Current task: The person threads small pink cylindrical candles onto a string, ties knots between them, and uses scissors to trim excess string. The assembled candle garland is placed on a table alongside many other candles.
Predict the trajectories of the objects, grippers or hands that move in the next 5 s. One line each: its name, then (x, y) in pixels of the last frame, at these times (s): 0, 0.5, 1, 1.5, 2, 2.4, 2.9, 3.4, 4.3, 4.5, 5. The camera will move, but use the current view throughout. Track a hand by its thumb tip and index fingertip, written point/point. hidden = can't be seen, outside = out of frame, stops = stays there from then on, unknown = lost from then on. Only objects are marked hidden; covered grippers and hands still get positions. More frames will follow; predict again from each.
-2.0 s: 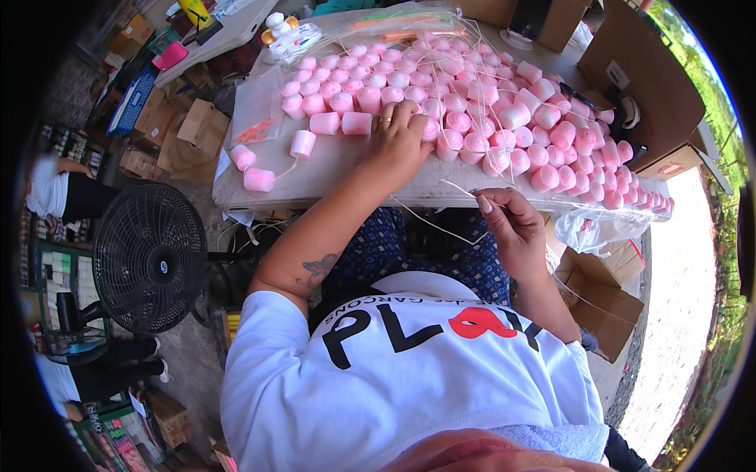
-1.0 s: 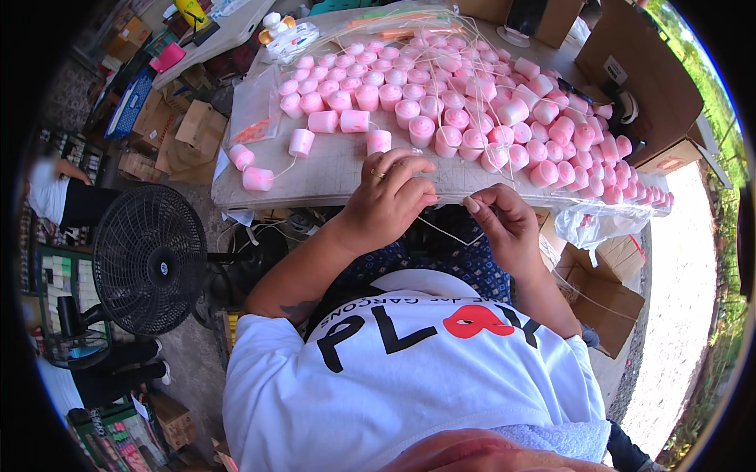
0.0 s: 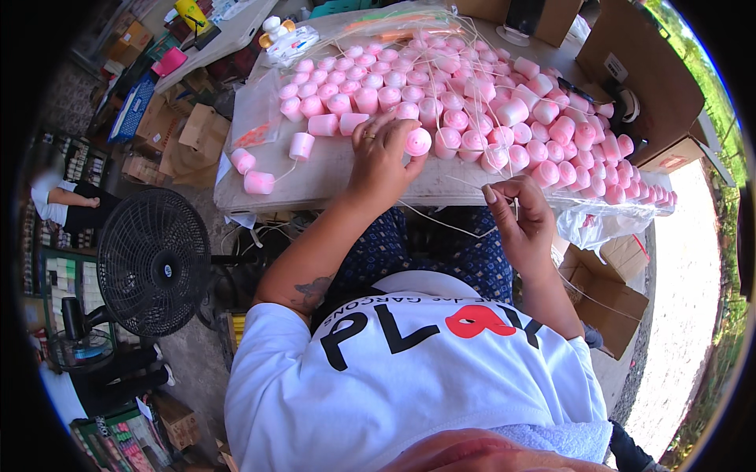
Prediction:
pink cylindrical candle: (417, 142) (410, 171) (414, 176) (418, 178) (412, 190) (431, 217) (403, 149) stops
pink cylindrical candle: (408, 112) (408, 112) (408, 112) (408, 112) (408, 112) (408, 112) (408, 112) (408, 111) (401, 208) (403, 202) (412, 206)
white wick string: (452, 228) (449, 229) (449, 230) (447, 242) (444, 242) (442, 248) (521, 185) (480, 219) (452, 200) (451, 191) (451, 190)
left hand: (420, 156)/(418, 126) (413, 181)/(418, 148) (417, 185)/(425, 154) (424, 193)/(422, 156) (430, 210)/(366, 134) (441, 226)/(437, 168) (400, 160)/(408, 134) (414, 121)/(401, 97) (428, 209)/(429, 190) (421, 210)/(417, 176) (419, 212)/(425, 182)
right hand: (486, 195)/(489, 193) (468, 199)/(474, 192) (466, 202)/(471, 194) (468, 200)/(473, 187) (454, 205)/(460, 182) (444, 223)/(447, 209) (682, 278)/(682, 259) (560, 231)/(573, 214) (465, 219)/(467, 210) (467, 222)/(471, 212) (456, 226)/(464, 213)

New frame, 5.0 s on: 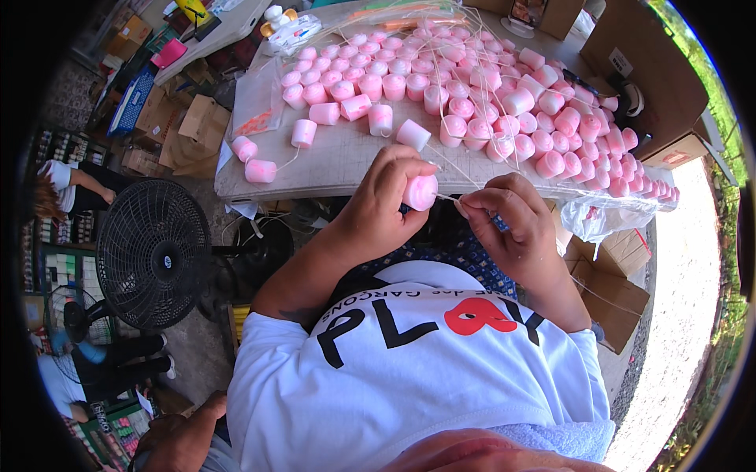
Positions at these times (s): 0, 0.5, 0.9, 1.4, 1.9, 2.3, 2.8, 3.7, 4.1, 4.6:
pink cylindrical candle: (419, 191) (422, 186) (427, 189) (430, 189) (461, 184) (434, 204) (440, 213) (421, 163) (410, 146) (416, 150)
white wick string: (458, 177) (453, 171) (456, 178) (457, 180) (431, 174) (426, 205) (465, 215) (339, 222) (431, 221) (448, 207)
left hand: (425, 199)/(432, 168) (430, 203)/(434, 159) (437, 215)/(436, 167) (439, 224)/(422, 150) (432, 188)/(427, 165) (412, 221)/(433, 208) (407, 233)/(429, 227) (197, 306)/(197, 283) (415, 244)/(424, 238) (439, 206)/(440, 200)
right hand: (463, 213)/(472, 200) (457, 209)/(464, 187) (467, 201)/(469, 193) (473, 200)/(474, 178) (457, 208)/(471, 161) (434, 222)/(444, 183) (434, 230)/(449, 191) (429, 178)/(425, 148) (416, 159)/(417, 125) (471, 208)/(459, 194)

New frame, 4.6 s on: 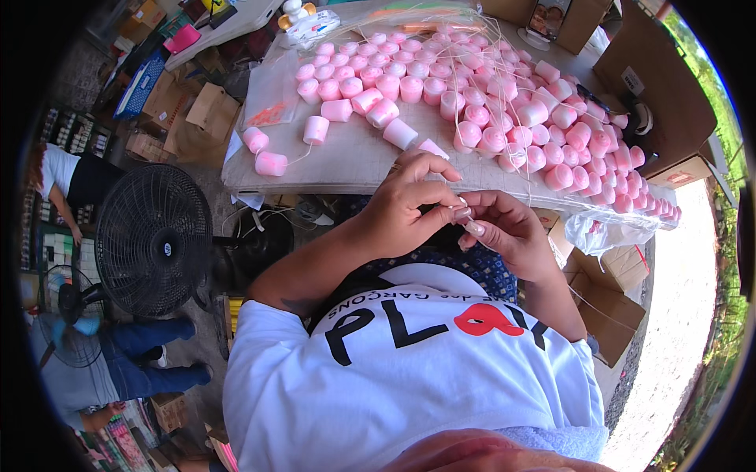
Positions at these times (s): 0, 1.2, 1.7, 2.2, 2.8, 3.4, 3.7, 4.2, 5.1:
pink cylindrical candle: (308, 91) (302, 86) (416, 167) (425, 176) (433, 189) (442, 195) (445, 183) (466, 227) (440, 152)
white wick string: (461, 212) (461, 209) (449, 193) (454, 197) (459, 196) (470, 206) (462, 222) (472, 208) (494, 212)
left hand: (452, 211)/(454, 205) (311, 93)/(300, 74) (404, 180)/(415, 143) (410, 188)/(431, 157) (420, 198)/(445, 169) (435, 211)/(435, 168) (449, 204)/(442, 143) (477, 248)/(483, 201) (446, 179)/(455, 132)
right hand: (484, 214)/(472, 200) (493, 213)/(492, 204) (469, 215)/(473, 203) (468, 221)/(475, 209) (467, 211)/(471, 195) (480, 204)/(480, 196) (467, 202)/(461, 191) (476, 231)/(476, 213) (533, 227)/(535, 190)

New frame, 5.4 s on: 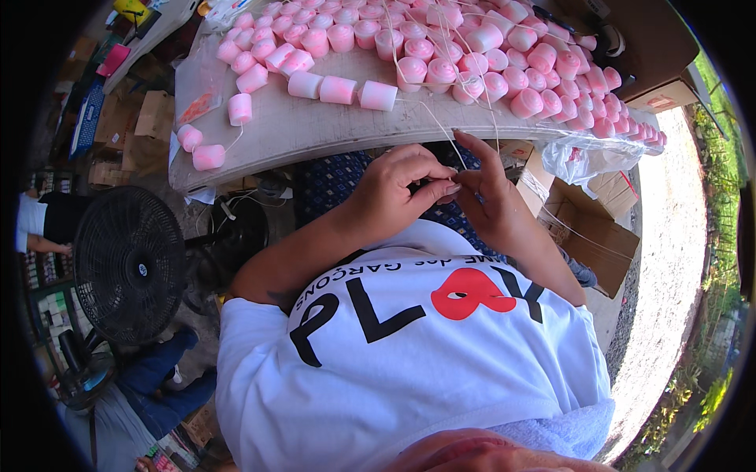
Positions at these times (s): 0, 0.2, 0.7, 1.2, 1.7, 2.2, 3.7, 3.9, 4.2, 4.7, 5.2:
white wick string: (449, 138) (452, 139) (447, 169) (462, 152) (437, 134) (457, 149) (439, 138) (439, 133) (437, 134) (443, 148) (442, 146)
left hand: (444, 186)/(449, 167) (442, 181)/(444, 172) (451, 184)/(446, 146) (471, 175)/(476, 166) (468, 176)/(473, 178) (447, 150)/(452, 140) (437, 135)/(439, 140) (435, 133)/(436, 139) (434, 137)/(428, 140) (443, 141)/(427, 142) (443, 145)/(427, 146)
right hand: (460, 189)/(463, 135) (455, 190)/(457, 146) (457, 182)/(452, 166) (472, 168)/(466, 156) (472, 161)/(455, 157) (466, 167)/(464, 153) (444, 161)/(441, 147) (443, 159)/(442, 144) (440, 157)/(441, 143) (454, 158)/(441, 146) (445, 166)/(441, 153)

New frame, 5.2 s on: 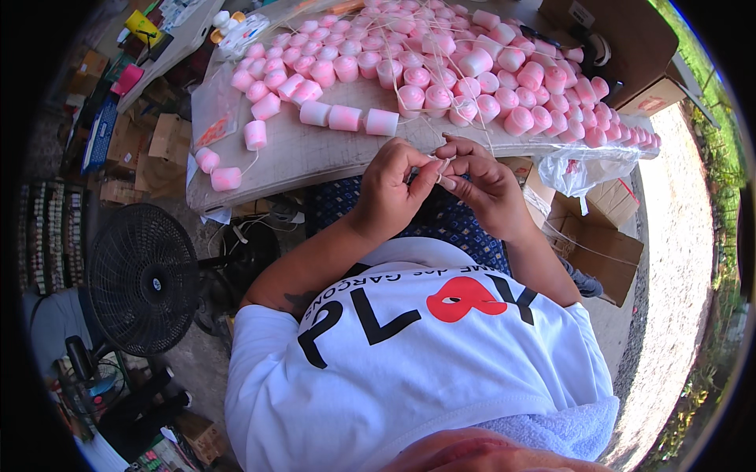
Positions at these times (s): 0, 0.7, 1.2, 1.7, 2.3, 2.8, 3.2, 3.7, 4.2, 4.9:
pink cylindrical candle: (382, 123) (382, 123) (382, 123) (382, 123) (385, 123) (363, 91) (389, 143) (363, 124) (401, 131) (406, 140)
white wick string: (439, 166) (440, 155) (434, 149) (424, 165) (443, 169) (379, 85) (380, 83) (381, 80) (383, 90) (382, 96)
scissors with dark blue handles: (539, 35) (539, 35) (539, 35) (539, 35) (539, 35) (539, 35) (539, 35) (539, 35) (531, 37) (549, 100)
left hand: (441, 166)/(427, 167) (434, 161)/(420, 164) (432, 161)/(422, 164) (418, 187)/(406, 189) (381, 137)/(393, 108) (368, 114)/(357, 71) (401, 173)/(379, 103) (379, 146)/(357, 104) (416, 154)/(410, 113) (426, 160)/(413, 122)
right hand: (444, 184)/(440, 173) (447, 176)/(448, 165) (438, 179)/(437, 163) (441, 201)/(442, 194) (495, 173)/(494, 156) (373, 150)/(370, 125) (358, 100)/(361, 90) (446, 79)/(440, 68) (533, 25)/(537, 24) (529, 129)/(526, 83)

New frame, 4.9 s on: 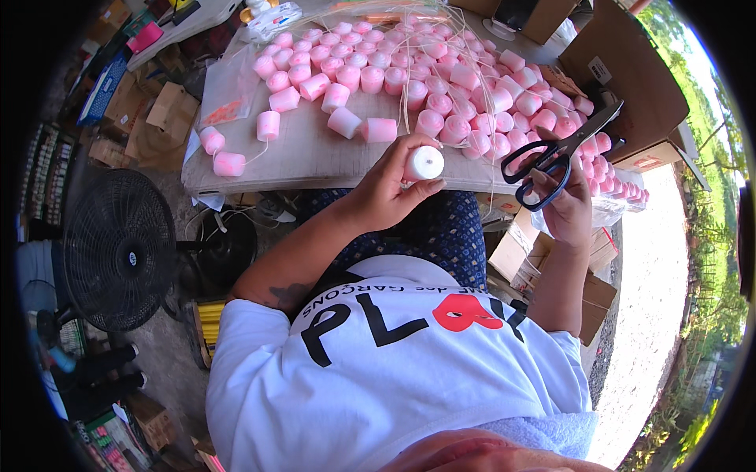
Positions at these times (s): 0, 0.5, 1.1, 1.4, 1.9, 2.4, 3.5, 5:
pink cylindrical candle: (379, 130) (379, 130) (379, 130) (379, 130) (379, 130) (379, 130) (379, 130) (337, 143)
pink cylindrical candle: (424, 164) (421, 164) (412, 164) (418, 162) (343, 99) (352, 115) hidden (261, 99)
white wick string: (406, 116) (403, 112) (395, 116) (404, 112) (379, 125) (393, 123) (393, 114) (393, 114)
scissors with dark blue handles: (561, 151) (498, 185) (590, 212) (583, 214) (437, 213) (414, 202) (483, 190) (496, 121)
left hand: (437, 186)/(432, 147) (436, 179)/(428, 144) (431, 173)/(423, 140) (439, 183)/(432, 142) (326, 93)/(373, 77) (336, 109)/(375, 96) (289, 96)/(286, 68) (344, 154)/(354, 126)
right hand: (538, 174)/(542, 130) (481, 212)/(513, 144) (505, 206)/(554, 138) (484, 209)/(510, 146) (454, 247)/(418, 220) (415, 218)/(398, 213) (463, 216)/(467, 186) (455, 129)/(469, 105)

